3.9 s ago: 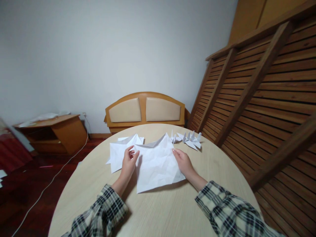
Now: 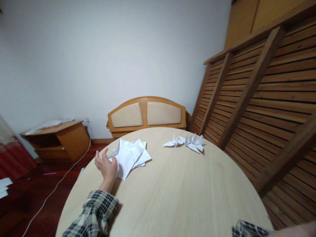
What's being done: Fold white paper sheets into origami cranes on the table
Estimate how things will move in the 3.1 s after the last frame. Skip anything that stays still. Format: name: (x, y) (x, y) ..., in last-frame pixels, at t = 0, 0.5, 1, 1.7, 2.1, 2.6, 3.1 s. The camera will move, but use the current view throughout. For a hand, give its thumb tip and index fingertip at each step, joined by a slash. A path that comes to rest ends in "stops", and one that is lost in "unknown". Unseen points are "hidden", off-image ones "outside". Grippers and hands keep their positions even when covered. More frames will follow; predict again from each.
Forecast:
white origami crane: (174, 143) (174, 143) (173, 143) (159, 158) (159, 168) (158, 170) (155, 167)
left hand: (113, 155)/(108, 149) (157, 179)/(159, 184) (157, 182)/(156, 186) (161, 176)/(156, 181) (151, 169)/(154, 172) (153, 168)/(153, 175) (150, 165)/(150, 172)

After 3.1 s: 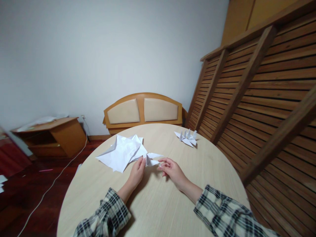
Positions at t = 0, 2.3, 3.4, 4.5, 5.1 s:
white origami crane: (151, 160) (157, 153) (155, 151) (152, 149) (150, 148)
left hand: (146, 158)/(147, 164) (158, 152)/(159, 158) (155, 150)/(155, 158) (153, 149)/(153, 156) (150, 147)/(152, 155)

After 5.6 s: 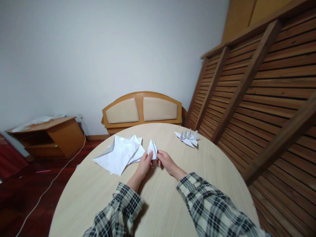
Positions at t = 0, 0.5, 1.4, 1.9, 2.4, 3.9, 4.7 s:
white origami crane: (153, 151) (153, 149) (153, 148) (153, 149) (153, 150) (157, 158) (151, 156)
left hand: (153, 150)/(153, 156) (156, 154)/(153, 158) (154, 153)/(153, 155) (154, 153)/(150, 149) (150, 150)/(151, 152) (153, 153)/(152, 154) (146, 150)/(147, 152)
right hand: (155, 155)/(155, 157) (154, 153)/(156, 155) (155, 153)/(155, 151) (155, 153)/(159, 149) (153, 155)/(152, 152) (154, 156)/(156, 143) (151, 157)/(155, 162)

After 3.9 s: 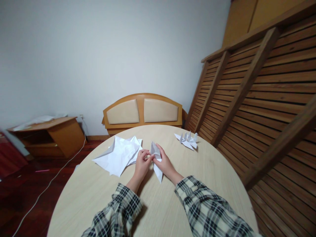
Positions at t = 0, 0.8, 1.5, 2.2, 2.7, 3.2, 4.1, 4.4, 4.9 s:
white origami crane: (157, 159) (151, 157) (148, 159) (152, 153) stops
left hand: (153, 155)/(151, 155) (146, 151)/(146, 153) (143, 151)/(144, 152) (153, 154)/(151, 156) (150, 153)/(150, 157) stops
right hand: (153, 158)/(155, 144) (150, 158)/(155, 164) (154, 153)/(151, 162) (156, 155)/(155, 157) (156, 153)/(156, 153) (157, 154)/(156, 150) (158, 154)/(157, 154) (159, 154)/(157, 154) (155, 154)/(155, 156)

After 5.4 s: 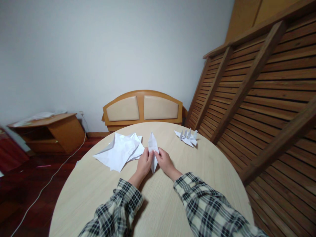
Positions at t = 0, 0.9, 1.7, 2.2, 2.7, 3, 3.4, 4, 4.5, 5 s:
left hand: (152, 151)/(152, 154) (151, 150)/(151, 151) (146, 147)/(146, 154) (146, 148)/(146, 154) (152, 150)/(153, 149) (152, 148)/(151, 150) (148, 149)/(148, 151) stops
right hand: (155, 151)/(155, 156) (155, 150)/(154, 155) (154, 151)/(154, 156) (154, 151)/(156, 157) (156, 150)/(155, 152) (154, 153)/(150, 153) (158, 151)/(154, 147) (155, 152)/(153, 150) (156, 152)/(155, 147) (156, 150)/(156, 150)

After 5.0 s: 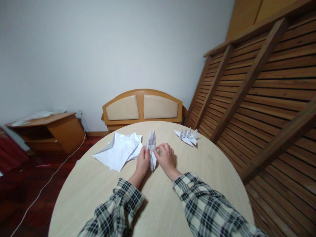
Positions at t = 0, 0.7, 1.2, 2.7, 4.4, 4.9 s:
white origami crane: (152, 149) (151, 150) (152, 149) (150, 152) (143, 148) (144, 150)
left hand: (149, 148)/(150, 152) (149, 148)/(149, 152) (148, 148)/(147, 147) (146, 147)/(144, 149) (141, 146)/(140, 147) unknown

